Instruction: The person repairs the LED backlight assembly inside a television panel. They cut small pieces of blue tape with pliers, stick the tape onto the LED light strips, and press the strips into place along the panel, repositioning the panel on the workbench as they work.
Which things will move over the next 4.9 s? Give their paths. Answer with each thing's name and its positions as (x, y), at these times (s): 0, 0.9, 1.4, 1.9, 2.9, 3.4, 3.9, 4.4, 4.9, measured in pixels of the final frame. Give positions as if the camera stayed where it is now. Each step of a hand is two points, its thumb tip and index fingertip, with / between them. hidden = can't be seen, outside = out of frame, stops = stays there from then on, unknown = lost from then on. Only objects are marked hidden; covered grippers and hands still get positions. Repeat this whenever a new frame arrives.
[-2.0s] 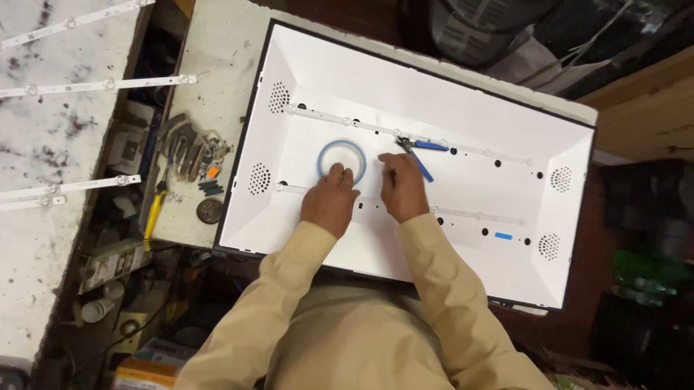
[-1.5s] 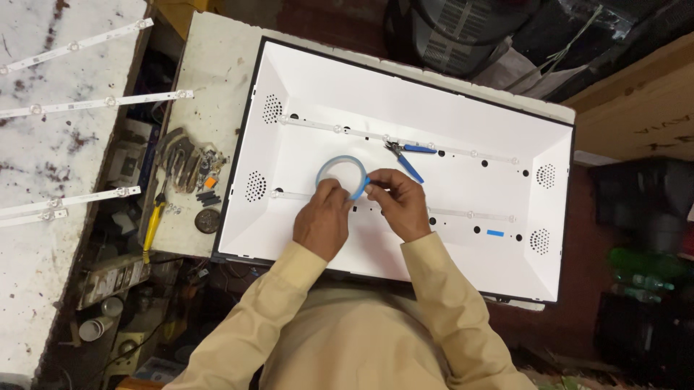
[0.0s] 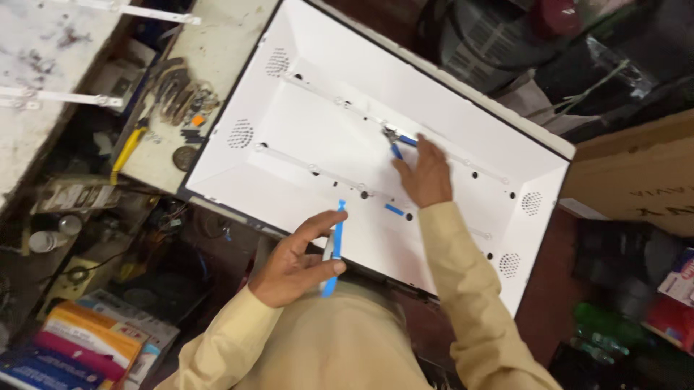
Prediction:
roll of blue tape: (330, 263) (288, 254) (284, 258) (282, 257) (280, 252) (278, 247) (275, 231) (290, 236) (281, 247)
blue-handled cutting pliers: (399, 142) (345, 237) (337, 234) (336, 232) (340, 230) (339, 230) (378, 157) stops
left hand: (338, 271)/(343, 222) (282, 259)/(294, 196) (278, 266)/(295, 202) (275, 263)/(296, 200) (272, 256)/(293, 192) (274, 249)/(294, 181) (269, 237)/(290, 162) (277, 249)/(289, 155) (275, 254)/(272, 155)
right hand: (391, 156)/(416, 124) (322, 249)/(322, 225) (304, 243)/(306, 223) (303, 238)/(306, 219) (312, 227)/(317, 214) (311, 228)/(306, 200) (353, 153)/(369, 129) (316, 185)/(315, 186) (320, 189)/(317, 190)

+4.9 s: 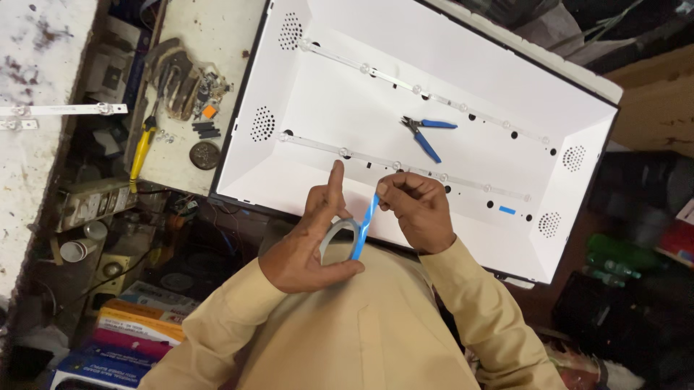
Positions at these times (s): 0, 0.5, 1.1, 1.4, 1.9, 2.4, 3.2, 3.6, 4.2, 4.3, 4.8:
roll of blue tape: (340, 245) (341, 247) (340, 248) (319, 140) (337, 89) stops
small piece of blue tape: hidden (386, 215) (460, 184) (469, 161) (420, 142) (430, 142) (320, 163) (319, 174) (312, 148) stops
left hand: (357, 271)/(339, 166) (358, 270)/(347, 221) (347, 281)/(350, 276) (338, 177)/(336, 168) (331, 135)/(336, 117) (298, 124)/(302, 124) (299, 152)/(302, 155) (302, 157)/(305, 163) (280, 133)/(280, 131) (279, 133)/(278, 133) (304, 127)/(292, 132)
right hand: (385, 190)/(380, 190) (405, 197)/(397, 201) (482, 172)/(478, 174) (496, 168)/(488, 167) (412, 179)/(426, 144) (409, 169)/(430, 141) (339, 172)/(323, 163) (333, 170)/(325, 172) (323, 142)/(319, 150) stops

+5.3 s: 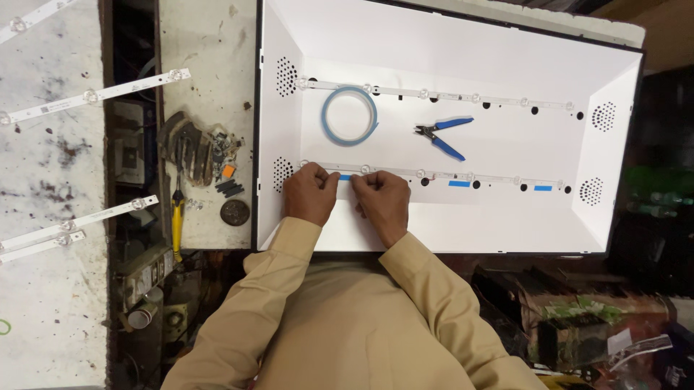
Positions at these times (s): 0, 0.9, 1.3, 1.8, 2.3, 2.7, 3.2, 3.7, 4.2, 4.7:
small piece of blue tape: (344, 178) (341, 181) (340, 183) (359, 181) stops
white LED backlight strip: (438, 175) (438, 175) (438, 175) (450, 178) (457, 181) (458, 187) (459, 187) (452, 189) (456, 188) (457, 186)
left hand: (343, 167)/(328, 174) (341, 174)/(323, 179) (341, 176)/(327, 179) (333, 175)/(342, 159) (346, 184)/(353, 168) (347, 177)/(355, 173) (353, 182)/(362, 172) (332, 197)/(348, 175) (352, 194)/(361, 180) (344, 188)/(361, 175)
right hand: (354, 176)/(357, 187) (355, 179)/(377, 198) (347, 180)/(366, 196) (487, 185)/(490, 172) (518, 191)/(518, 183) (519, 195)/(515, 188) (510, 197)/(507, 188) (513, 203)/(511, 192) (513, 200)/(510, 188) (511, 197)/(511, 186)

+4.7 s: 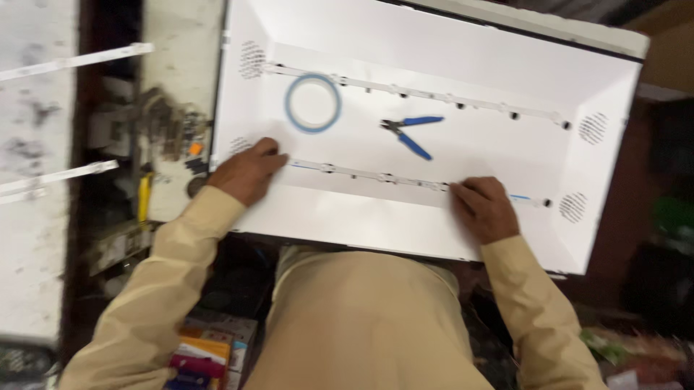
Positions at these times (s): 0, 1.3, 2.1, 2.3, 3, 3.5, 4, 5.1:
left hand: (274, 167)/(292, 156) (280, 168)/(296, 156) (282, 168)/(292, 153) (290, 170)/(291, 160) (281, 162)/(187, 118) (283, 166)/(190, 118) stops
right hand: (456, 196)/(454, 185) (532, 208)/(532, 200) (538, 199)/(543, 193) (441, 207)/(444, 201) (316, 175)/(303, 161) (311, 172)/(299, 163) (315, 175)/(304, 168) (340, 191)/(335, 183)

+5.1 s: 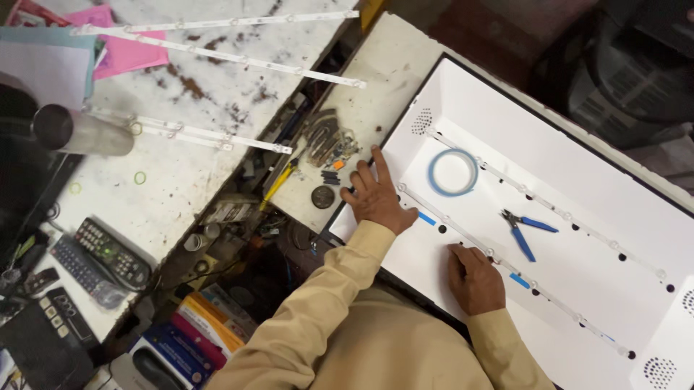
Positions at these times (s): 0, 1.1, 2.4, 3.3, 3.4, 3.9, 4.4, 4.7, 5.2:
left hand: (415, 214)/(370, 146) (404, 222)/(362, 154) (501, 298)/(519, 285) (510, 298)/(524, 284) stops
right hand: (452, 256)/(451, 247) (524, 306)/(532, 308) (535, 296)/(538, 301) stops

